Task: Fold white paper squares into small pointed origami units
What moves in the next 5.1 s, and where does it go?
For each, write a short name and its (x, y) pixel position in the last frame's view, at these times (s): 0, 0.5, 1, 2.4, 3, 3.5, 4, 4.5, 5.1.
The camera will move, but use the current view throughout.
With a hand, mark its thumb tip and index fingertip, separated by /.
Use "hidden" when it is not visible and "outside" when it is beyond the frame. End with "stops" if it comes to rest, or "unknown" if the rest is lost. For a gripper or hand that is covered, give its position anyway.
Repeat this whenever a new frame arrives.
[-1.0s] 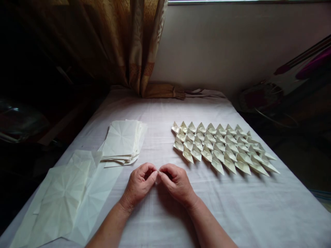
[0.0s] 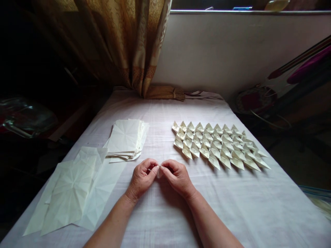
small pointed paper origami unit: (160, 171) (161, 170) (167, 178) (163, 178) (162, 177) (164, 176) (166, 178) (163, 179) (163, 177)
left hand: (157, 167)/(158, 169) (151, 168)/(151, 170) (162, 180)/(167, 177) (160, 182)/(163, 181) (160, 177)/(161, 177) (161, 179)/(164, 179) (162, 181)/(161, 184) (160, 177)/(157, 181) (156, 174)/(157, 175)
right hand: (163, 168)/(161, 173) (172, 168)/(171, 172) (175, 175)/(173, 178) (166, 179)/(165, 177) (167, 174)/(168, 179) (168, 170)/(170, 176) (170, 184)/(172, 184) (166, 177)/(171, 183) (169, 175)/(171, 178)

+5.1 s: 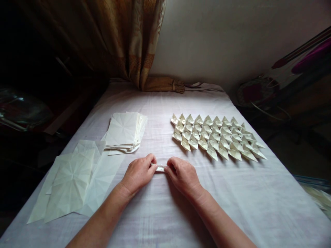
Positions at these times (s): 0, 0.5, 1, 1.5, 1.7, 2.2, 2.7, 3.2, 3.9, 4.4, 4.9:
small pointed paper origami unit: (161, 168) (161, 167) (159, 166) (160, 167) (161, 167) (162, 168) (162, 168) (163, 165) (162, 168) (162, 173) (163, 174)
left hand: (155, 166)/(155, 167) (156, 170)/(162, 167) (155, 185)/(162, 168) (150, 186)/(157, 170) (153, 187)/(158, 170) (158, 186)/(159, 172) (151, 186)/(156, 172) (156, 172)/(158, 165) (155, 167)/(157, 165) (157, 171)/(159, 172) (155, 172)/(160, 173)
right hand: (167, 166)/(169, 169) (167, 164)/(168, 169) (165, 175)/(159, 167) (168, 181)/(163, 171) (159, 184)/(157, 169) (168, 181)/(165, 171) (171, 181)/(168, 169) (176, 177)/(173, 163) (171, 170)/(164, 162) (170, 171)/(168, 176) (166, 178)/(163, 170)

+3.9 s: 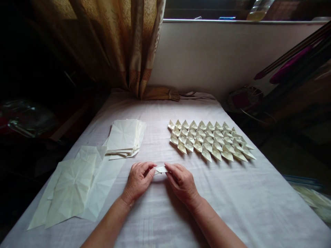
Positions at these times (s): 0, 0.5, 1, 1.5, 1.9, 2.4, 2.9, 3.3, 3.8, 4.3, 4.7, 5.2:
small pointed paper origami unit: (161, 169) (161, 175) (162, 176) (157, 177) (159, 177) (158, 174) (160, 179) (159, 175) (165, 168) (204, 156) (197, 154) (197, 154)
left hand: (154, 169)/(156, 167) (156, 172)/(158, 174) (154, 174)/(159, 175) (156, 177)/(159, 177) (157, 175)/(158, 178) (153, 176)/(158, 166) (154, 177)/(160, 162) (154, 172)/(157, 163) (161, 167)/(161, 161) (155, 167)/(158, 164) (156, 169)/(160, 167) (156, 169)/(160, 167)
right hand: (169, 172)/(163, 164) (168, 172)/(167, 177) (164, 179)/(162, 171) (163, 174)/(164, 178) (164, 176)/(162, 178) (164, 176)/(161, 183) (165, 177)/(165, 184) (165, 177)/(164, 177) (172, 177)/(169, 180) (209, 166)/(204, 166) (201, 162)/(198, 163) (201, 160)/(198, 161)

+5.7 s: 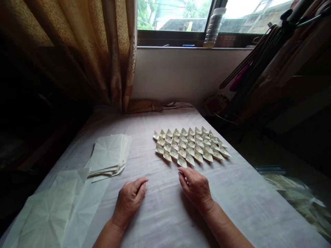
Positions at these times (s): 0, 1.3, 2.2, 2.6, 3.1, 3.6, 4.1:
white paper square: (108, 152) (107, 152) (147, 180) (152, 195) (150, 192) stops
left hand: (143, 184)/(148, 181) (113, 165)/(114, 165) (132, 200)/(141, 191) (139, 200)/(141, 188) (161, 218)/(162, 195) (162, 221)/(161, 193) (162, 219)/(161, 191)
right hand: (182, 173)/(178, 171) (156, 186)/(154, 190) (162, 194)/(156, 196) (167, 189)/(167, 197) (165, 187)/(165, 195) (165, 185)/(165, 193) (164, 186)/(166, 192)

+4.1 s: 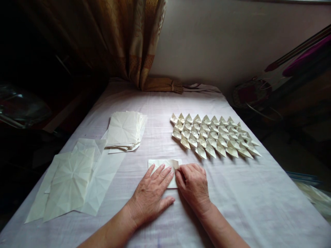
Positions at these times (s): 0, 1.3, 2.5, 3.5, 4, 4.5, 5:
left hand: (175, 200)/(175, 174) (172, 196)/(175, 174) (148, 202)/(156, 192) (156, 184)/(155, 192) (158, 182)/(163, 180) (149, 187)/(153, 188) (151, 183)/(158, 174)
right hand: (180, 170)/(180, 176) (178, 182)/(177, 182) (177, 185)/(173, 174) (182, 188)/(175, 183) (171, 190)/(167, 188) (176, 182)/(172, 186) (170, 172)/(169, 161)

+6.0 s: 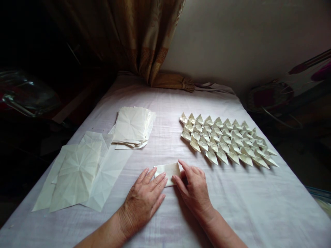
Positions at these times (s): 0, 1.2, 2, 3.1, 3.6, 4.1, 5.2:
white paper square: (169, 174) (168, 175) (166, 176) (167, 186) (166, 179) (169, 177) (170, 178)
left hand: (162, 193)/(169, 180) (161, 199)/(167, 188) (158, 185)/(154, 191) (163, 195)/(165, 193) (161, 178)/(158, 177) (165, 189)/(171, 181) (165, 190)/(171, 180)
right hand: (177, 174)/(179, 162) (187, 192)/(179, 187) (171, 191)/(167, 188) (179, 196)/(172, 194) (176, 177)/(177, 182) (176, 175)/(175, 182) (181, 179)/(177, 174)

